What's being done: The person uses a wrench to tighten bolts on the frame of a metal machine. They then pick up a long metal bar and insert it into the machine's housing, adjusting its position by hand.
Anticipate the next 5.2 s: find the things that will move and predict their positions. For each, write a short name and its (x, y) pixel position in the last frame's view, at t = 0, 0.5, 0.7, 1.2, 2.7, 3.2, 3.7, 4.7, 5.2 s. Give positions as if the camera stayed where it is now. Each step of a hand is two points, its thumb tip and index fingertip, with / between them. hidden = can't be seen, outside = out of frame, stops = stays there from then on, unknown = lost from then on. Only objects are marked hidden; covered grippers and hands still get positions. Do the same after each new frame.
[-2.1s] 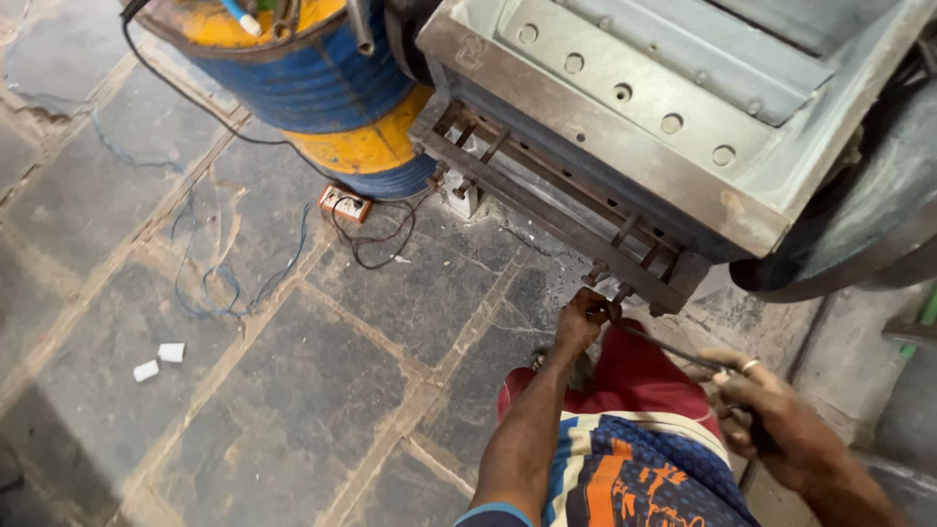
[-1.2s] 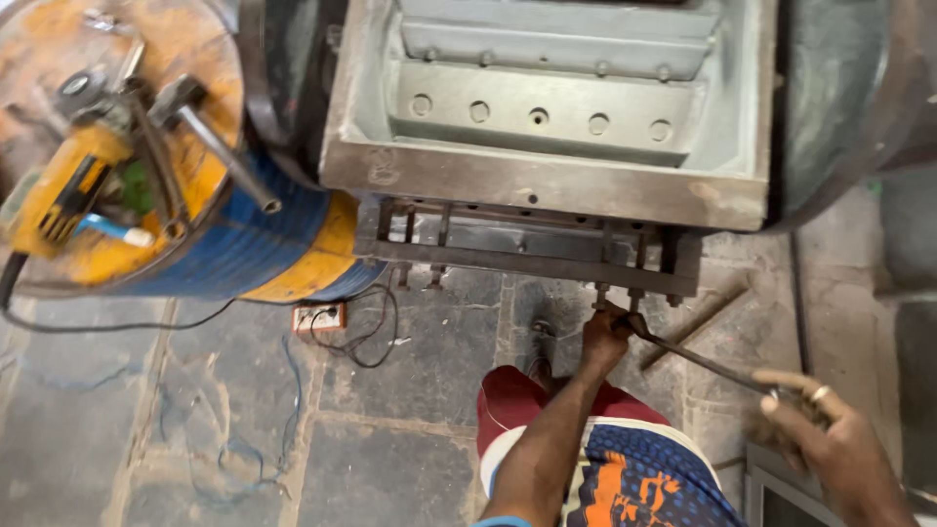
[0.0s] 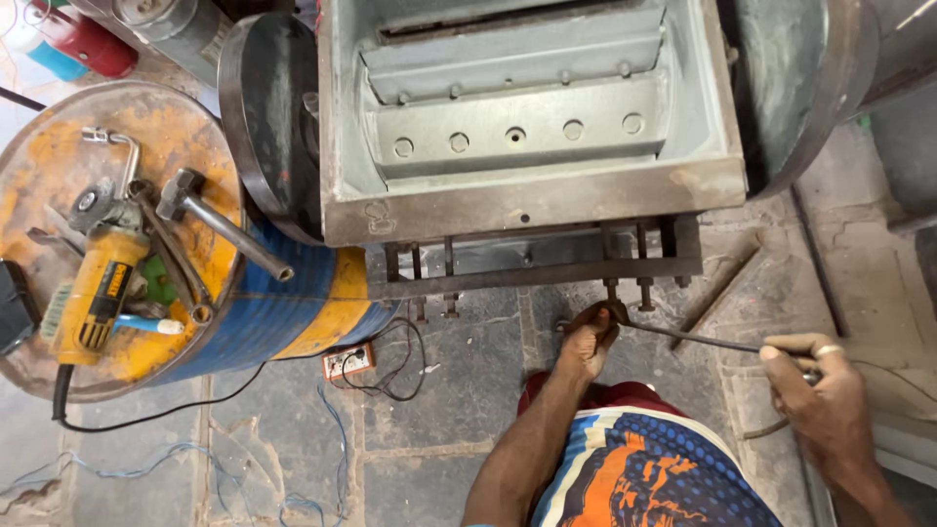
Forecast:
long dark offset ring wrench: (709, 341) (712, 317) (705, 317) (679, 324) (662, 308) (661, 318) (681, 304) (647, 330) hidden
left hand: (604, 310)/(607, 304) (603, 303)/(607, 300) (600, 297)/(601, 289) (609, 292)/(608, 287) (605, 288)/(594, 283) (625, 298)/(612, 287) (700, 306)/(701, 292) (637, 337)/(643, 307) (202, 312)/(181, 289)
right hand: (767, 352)/(767, 344) (786, 310)/(787, 315) (780, 335)/(780, 336) (722, 330)/(738, 327) (711, 319)/(733, 301) (684, 311)/(698, 291) (686, 303)/(699, 285) (657, 300)/(677, 279) (210, 308)/(215, 295)

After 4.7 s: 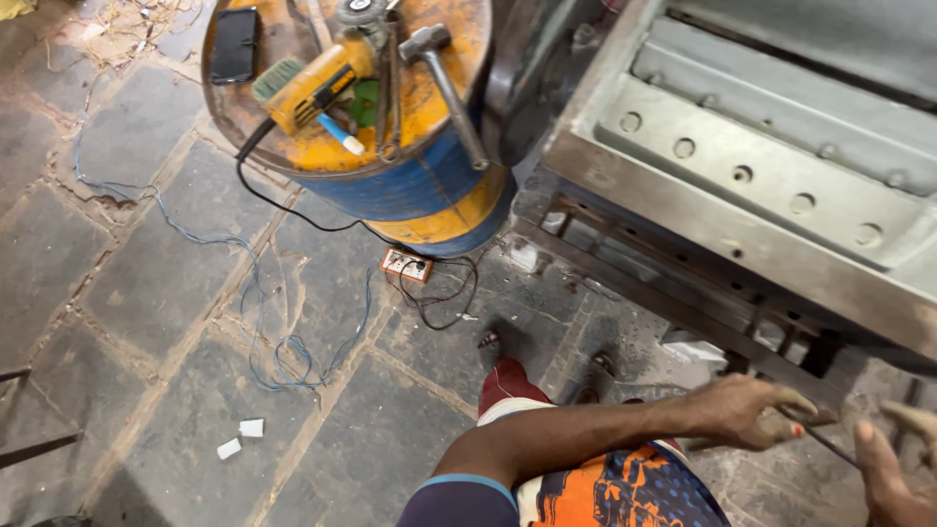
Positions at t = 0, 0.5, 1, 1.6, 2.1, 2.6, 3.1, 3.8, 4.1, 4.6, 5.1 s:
shiny steel offset ring wrench: (391, 85) (385, 83) (392, 65) (560, 299) (621, 383) (603, 358) (648, 357) (610, 336) (570, 284) (577, 284) (638, 249)
left hand: (790, 440)/(804, 416) (415, 166)/(411, 135) (398, 132)/(384, 102) (480, 230)/(494, 210) (577, 310)/(582, 313) (566, 296)/(576, 303) (572, 303)/(574, 304) (588, 286)/(591, 295) (585, 297)/(591, 299) (586, 284)/(599, 272) (616, 322)/(634, 315)
right hand: (852, 424)/(887, 419) (439, 169)/(442, 159) (414, 101)/(411, 109) (619, 375)/(622, 347) (655, 444)/(658, 425) (619, 391)/(626, 372) (710, 388)/(714, 381) (614, 330)/(623, 322) (506, 265)/(522, 263) (558, 267)/(580, 263) (638, 280)/(669, 261)

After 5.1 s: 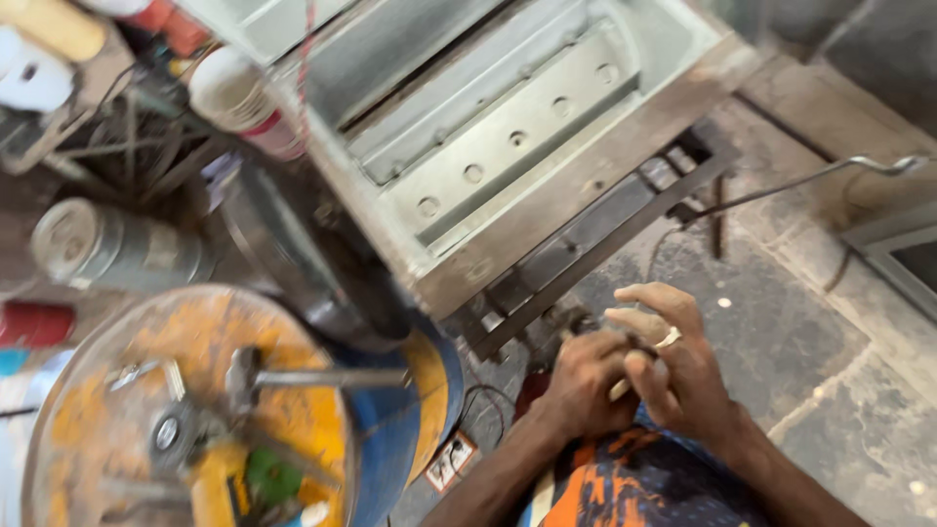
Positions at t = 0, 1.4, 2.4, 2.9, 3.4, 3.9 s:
long dark offset ring wrench: (794, 181) (783, 192) (728, 235) (752, 222) (743, 242) (641, 287)
shiny steel offset ring wrench: (593, 329) (640, 290) hidden hidden (580, 321) (483, 401)
left hand: (649, 373)/(652, 357) (776, 281)/(792, 256) (709, 317)/(689, 311) (713, 330)/(708, 309) (614, 413)/(637, 391) (446, 493)/(455, 476)
right hand: (625, 346)/(617, 309) (859, 125)/(868, 136) (818, 176)/(824, 177) (844, 179)/(841, 164) (769, 255)/(778, 232) (595, 321)/(594, 320)

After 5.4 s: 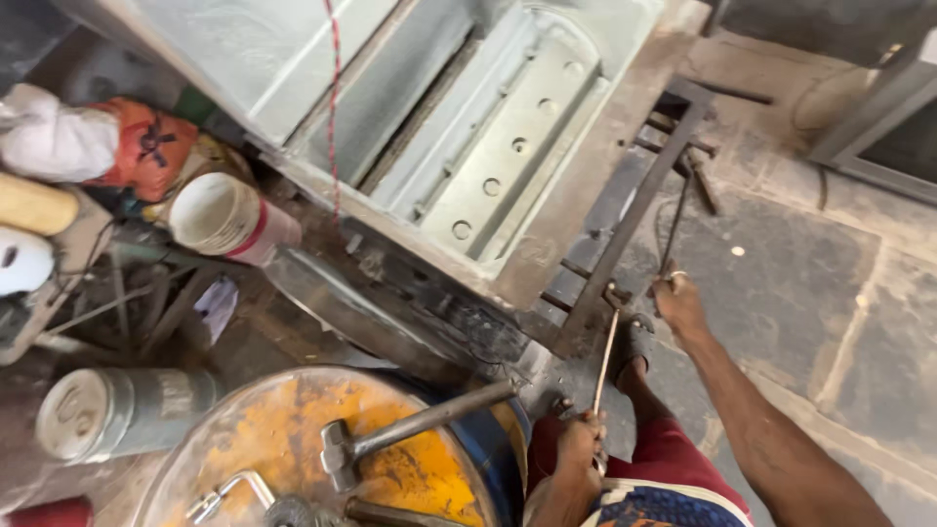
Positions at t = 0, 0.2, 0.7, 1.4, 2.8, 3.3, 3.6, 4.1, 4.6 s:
long dark offset ring wrench: (675, 227) (667, 218) (633, 229) (669, 220) (756, 109) (724, 135) (726, 120) (724, 116) (717, 124)
shiny steel offset ring wrench: (605, 366) (600, 361) (563, 389) (581, 382) (702, 227) (687, 236) (685, 217) stops
left hand: (598, 409)/(597, 415) (585, 406)/(595, 407) (539, 435)/(548, 430) (553, 477)/(565, 477) (808, 196)/(801, 197) (789, 169)/(763, 150) (787, 144)/(758, 124) (774, 148)/(742, 129) (768, 139)/(734, 117)
right hand: (648, 274)/(647, 280) (642, 263)/(642, 269) (603, 282)/(608, 289) (634, 270)/(647, 270) (788, 82)/(793, 74) (770, 93)/(760, 86) (776, 71)/(752, 68) (782, 83)/(752, 74) (740, 77)/(742, 79)

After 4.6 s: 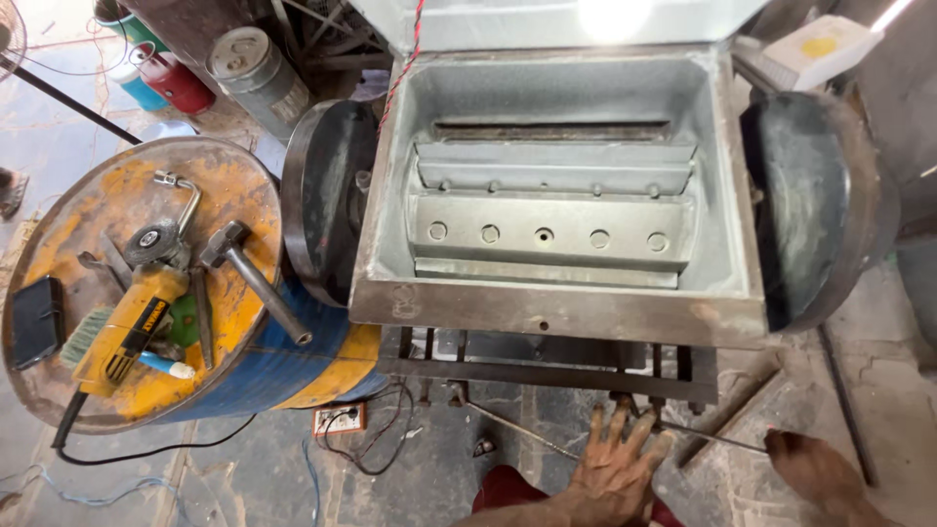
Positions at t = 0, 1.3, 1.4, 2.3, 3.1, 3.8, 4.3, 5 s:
long dark offset ring wrench: (710, 436) (699, 418) (700, 428) (712, 435) (654, 473) (618, 444) (595, 458) (500, 426)
shiny steel offset ring wrench: (527, 433) (522, 426) (519, 426) (521, 431) (359, 409) (344, 411) (359, 399) (355, 408)
left hand: (656, 486)/(668, 438) (616, 460)/(651, 439) (625, 462)/(635, 444) (633, 484)/(613, 467) (258, 427)/(273, 441) (249, 421)/(262, 425) (262, 401)/(277, 419) (255, 424)/(271, 436)
right hand: (777, 438)/(780, 443) (751, 436)/(759, 423) (747, 430)/(745, 423) (781, 450)/(787, 439) (699, 493)/(712, 499) (638, 442)/(652, 441) (620, 438)/(605, 424) (465, 434)/(459, 423)

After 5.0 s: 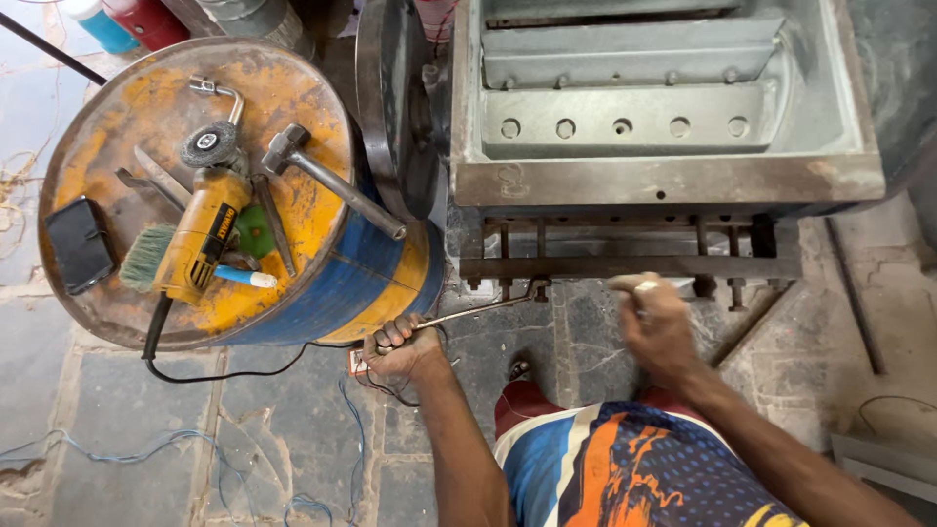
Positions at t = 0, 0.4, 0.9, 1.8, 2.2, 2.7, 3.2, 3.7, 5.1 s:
long dark offset ring wrench: (666, 284) (695, 277) (671, 285) (694, 341) (795, 292) (799, 303) (774, 292) (829, 297) (813, 308)
shiny steel offset ring wrench: (461, 313) (465, 310) (466, 310) (469, 316) (499, 320) (540, 330) (515, 314) (553, 306) (599, 313)
left hand: (364, 335)/(383, 346) (377, 329)/(389, 341) (379, 333)/(394, 351) (377, 336)/(390, 343) (425, 351)/(443, 362) (524, 370)/(528, 373) (536, 371)/(494, 386) (563, 336)/(538, 379) (703, 383)/(682, 379)
right hand: (625, 299)/(617, 290) (665, 271)/(656, 260) (647, 305)/(675, 310) (675, 330)/(719, 325) (843, 331)/(848, 337) (865, 297)/(870, 293) (849, 245)/(853, 259) (918, 273)/(913, 275) (927, 274)/(932, 291)

